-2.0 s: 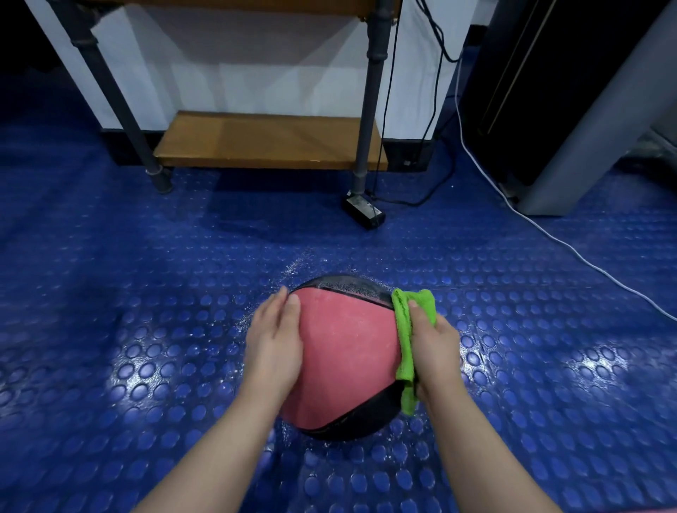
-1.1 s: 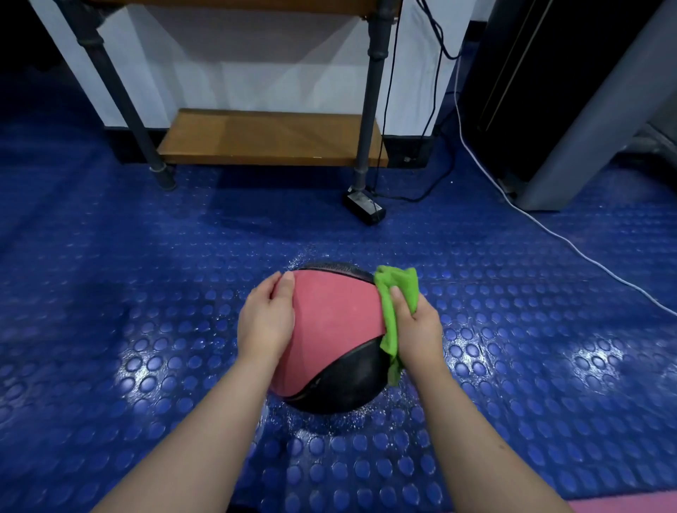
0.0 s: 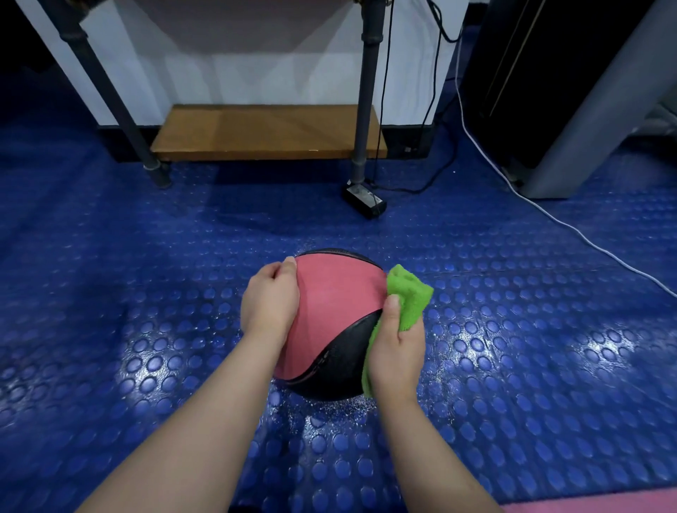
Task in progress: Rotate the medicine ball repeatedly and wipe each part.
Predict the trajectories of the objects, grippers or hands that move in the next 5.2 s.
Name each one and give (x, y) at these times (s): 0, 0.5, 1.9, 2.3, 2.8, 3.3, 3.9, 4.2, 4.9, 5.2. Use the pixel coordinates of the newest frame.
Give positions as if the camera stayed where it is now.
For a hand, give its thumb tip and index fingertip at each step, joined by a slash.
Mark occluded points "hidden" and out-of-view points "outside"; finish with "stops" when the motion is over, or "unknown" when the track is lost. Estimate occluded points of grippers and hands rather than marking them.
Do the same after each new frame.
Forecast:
pink and black medicine ball: (328, 325) (331, 331) (336, 338) (336, 333) (349, 332) (346, 331) (346, 329) (353, 327) (353, 329) (353, 334)
green cloth: (402, 307) (407, 324) (421, 322) (437, 298) (380, 281) (396, 279) (363, 281) (384, 269) (359, 274) (408, 270)
left hand: (283, 255)/(287, 262) (279, 265)/(281, 266) (265, 289)/(288, 281) (261, 288)/(266, 273) (297, 287)/(298, 265) (297, 285)/(295, 268) (301, 285)/(301, 265) (302, 284)/(304, 264) stops
right hand: (398, 295)/(389, 292) (401, 303)/(387, 318) (435, 303)/(402, 301) (467, 260)/(424, 268) (366, 283)/(382, 262) (391, 261)/(384, 285) (346, 288)/(358, 268) (376, 272)/(369, 252) (350, 279)/(353, 260) (412, 241)/(400, 254)

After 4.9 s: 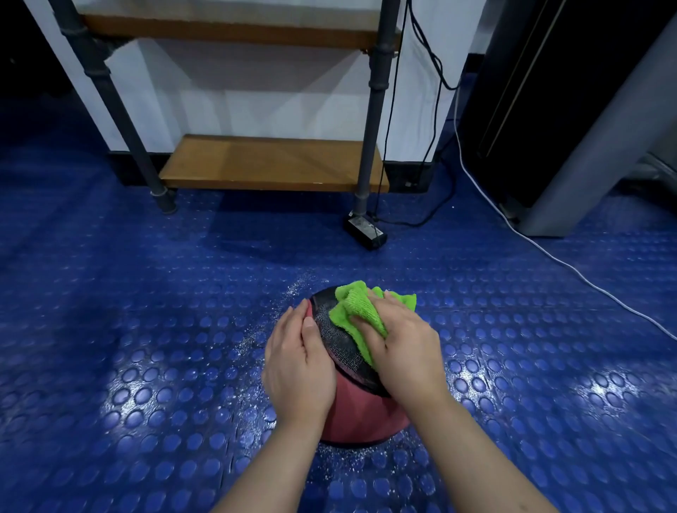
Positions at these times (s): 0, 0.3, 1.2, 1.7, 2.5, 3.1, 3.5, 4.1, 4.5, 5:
pink and black medicine ball: (353, 367) (354, 373) (351, 372) (357, 376) (343, 382) (331, 376) stops
green cloth: (362, 311) (412, 309) (311, 358) (313, 351) (305, 346) (288, 355) (297, 348) (313, 313) (314, 336) (307, 331)
left hand: (306, 320)/(306, 297) (305, 325)/(307, 301) (358, 344)/(341, 297) (357, 334)/(354, 305) (380, 335)/(375, 319) (288, 317)/(289, 324) (352, 352)/(351, 321) (327, 280)/(314, 307) (321, 291)/(316, 312) (372, 349)/(376, 325)
right hand: (353, 317)/(355, 295) (416, 280)/(404, 292) (384, 314)/(397, 298) (387, 318)/(406, 303) (382, 325)/(385, 303) (371, 315)/(382, 302) (374, 303)/(384, 297) (376, 305)/(386, 297) (371, 318)/(380, 303) (376, 311)/(377, 299)

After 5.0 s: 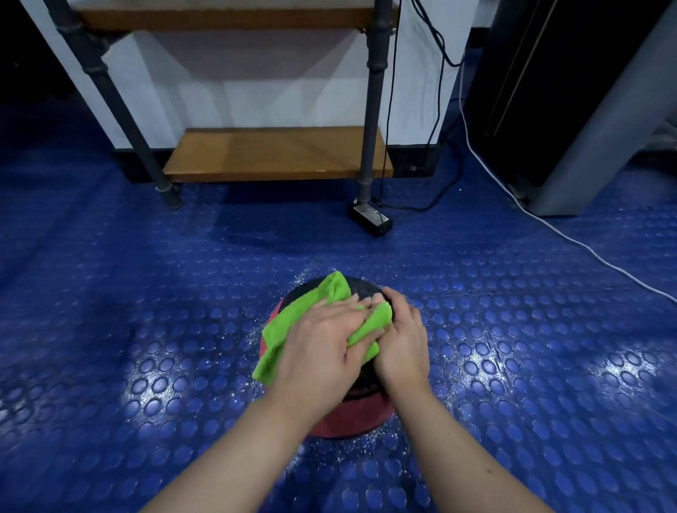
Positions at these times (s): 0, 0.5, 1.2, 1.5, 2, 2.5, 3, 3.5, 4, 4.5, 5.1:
pink and black medicine ball: (336, 358) (335, 359) (337, 362) (334, 358) (333, 361) (341, 364) (337, 359) (341, 357) (336, 364) (338, 389) (355, 376)
green cloth: (312, 317) (333, 307) (325, 307) (323, 308) (306, 282) (317, 335) (295, 316) (313, 323) (274, 321) (339, 338) (367, 309)
left hand: (378, 333)/(381, 309) (340, 270)/(327, 287) (346, 295)/(338, 282) (341, 277)/(338, 279) (313, 257)/(305, 265) (361, 346)/(342, 300) (290, 290)/(303, 305) (332, 320)/(325, 303) (271, 295)/(279, 296) (346, 360)/(272, 274) (380, 430)/(298, 314)
right hand: (381, 296)/(383, 284) (379, 300)/(384, 286) (377, 303)/(384, 287) (378, 295)/(382, 283) (377, 304)/(384, 289) (380, 302)/(382, 288) (380, 297)/(383, 284) (385, 297)/(386, 284) (386, 305)/(384, 291) (417, 330)/(409, 310) (367, 320)/(364, 304)

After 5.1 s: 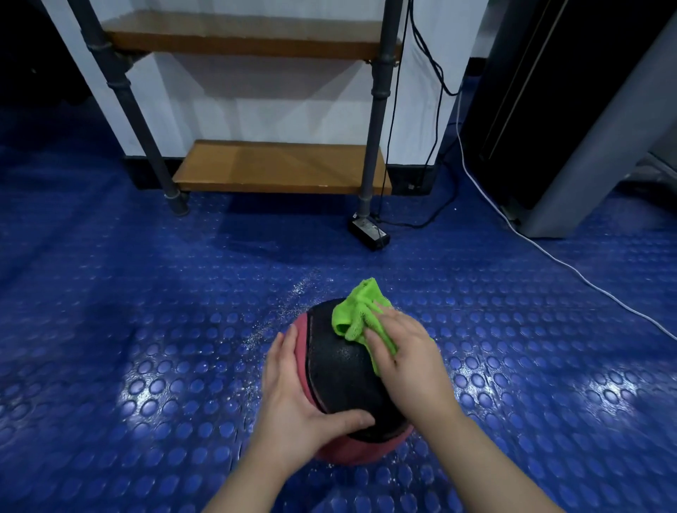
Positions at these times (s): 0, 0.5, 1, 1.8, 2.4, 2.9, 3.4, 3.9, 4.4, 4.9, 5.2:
pink and black medicine ball: (350, 381) (344, 377) (350, 355) (342, 358) (336, 362) (331, 401) (362, 367) (354, 373) (348, 377) (354, 372) (352, 370)
green cloth: (364, 317) (374, 327) (396, 312) (403, 327) (397, 333) (410, 378) (442, 360) (432, 360) (363, 339) (380, 325) (373, 322)
left hand: (372, 431)/(298, 321) (354, 407)/(294, 310) (366, 345)/(314, 296) (353, 359)/(304, 302) (340, 373)/(288, 309) (271, 341)/(299, 365) (318, 336)/(312, 314) (328, 366)/(294, 311) (376, 424)/(332, 310) (385, 421)/(337, 302) (382, 414)/(335, 300)
right hand: (363, 328)/(361, 313) (369, 349)/(367, 323) (393, 308)/(390, 315) (397, 303)/(393, 322) (394, 308)/(395, 336) (408, 348)/(387, 357) (446, 334)/(423, 336) (436, 337)/(415, 339) (347, 359)/(355, 317) (384, 308)/(386, 300) (371, 317)/(373, 302)

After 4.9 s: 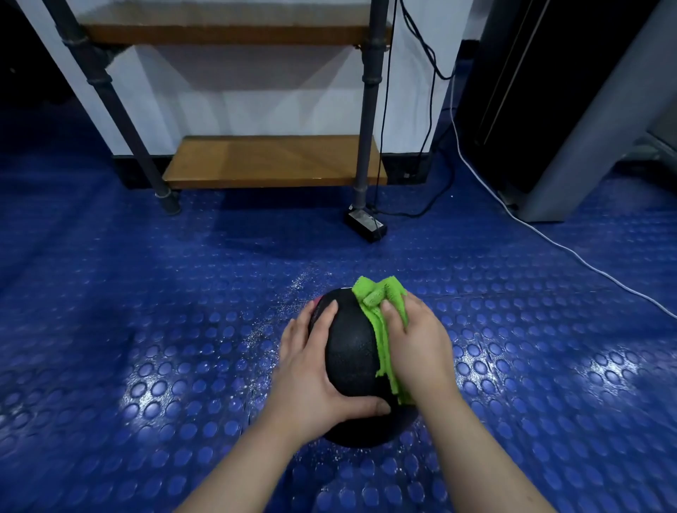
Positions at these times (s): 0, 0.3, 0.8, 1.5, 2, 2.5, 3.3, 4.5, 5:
pink and black medicine ball: (357, 367) (354, 365) (351, 360) (350, 360) (336, 371) (343, 375) (350, 365) stops
green cloth: (381, 317) (374, 315) (382, 312) (381, 311) (399, 315) (415, 337) (408, 333) (359, 316) (386, 303)
left hand: (390, 415)/(335, 297) (386, 408)/(333, 295) (381, 388)/(325, 288) (370, 392)/(316, 294) (321, 422)/(282, 311) (318, 346)/(289, 316) (311, 314)/(314, 295) (322, 311)/(327, 295) (325, 312)/(330, 291)
right hand: (384, 301)/(386, 292) (372, 310)/(372, 295) (378, 316)/(380, 300) (383, 302)/(378, 308) (398, 292)/(385, 302) (406, 318)/(393, 327) (405, 307)/(399, 330) (354, 322)/(355, 296) (378, 282)/(385, 308)

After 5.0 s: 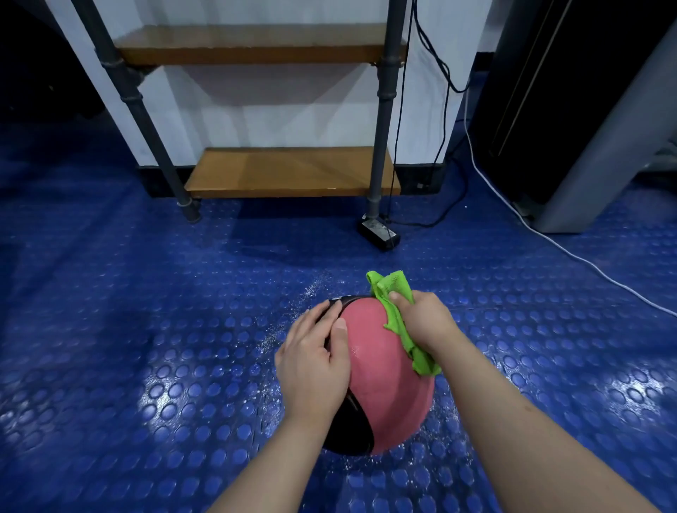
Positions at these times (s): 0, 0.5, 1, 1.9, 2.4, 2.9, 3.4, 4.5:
pink and black medicine ball: (363, 376) (349, 378) (342, 368) (324, 360) (318, 369) (354, 358) (360, 372) (314, 360)
green cloth: (399, 313) (409, 330) (373, 332) (404, 347) (394, 356) (431, 364) (438, 389) (449, 371)
left hand: (338, 320)/(343, 299) (305, 324)/(316, 306) (307, 308)/(316, 296) (265, 313)/(275, 300) (260, 311)/(293, 342) (323, 324)/(303, 295) (342, 368)/(314, 312) (290, 333)/(257, 299)
right hand: (391, 292)/(398, 317) (404, 313)/(401, 333) (367, 329)/(383, 301) (418, 331)/(406, 354) (395, 327)/(379, 333) (429, 341)/(408, 344) (437, 368)/(413, 366) (469, 349)/(442, 341)

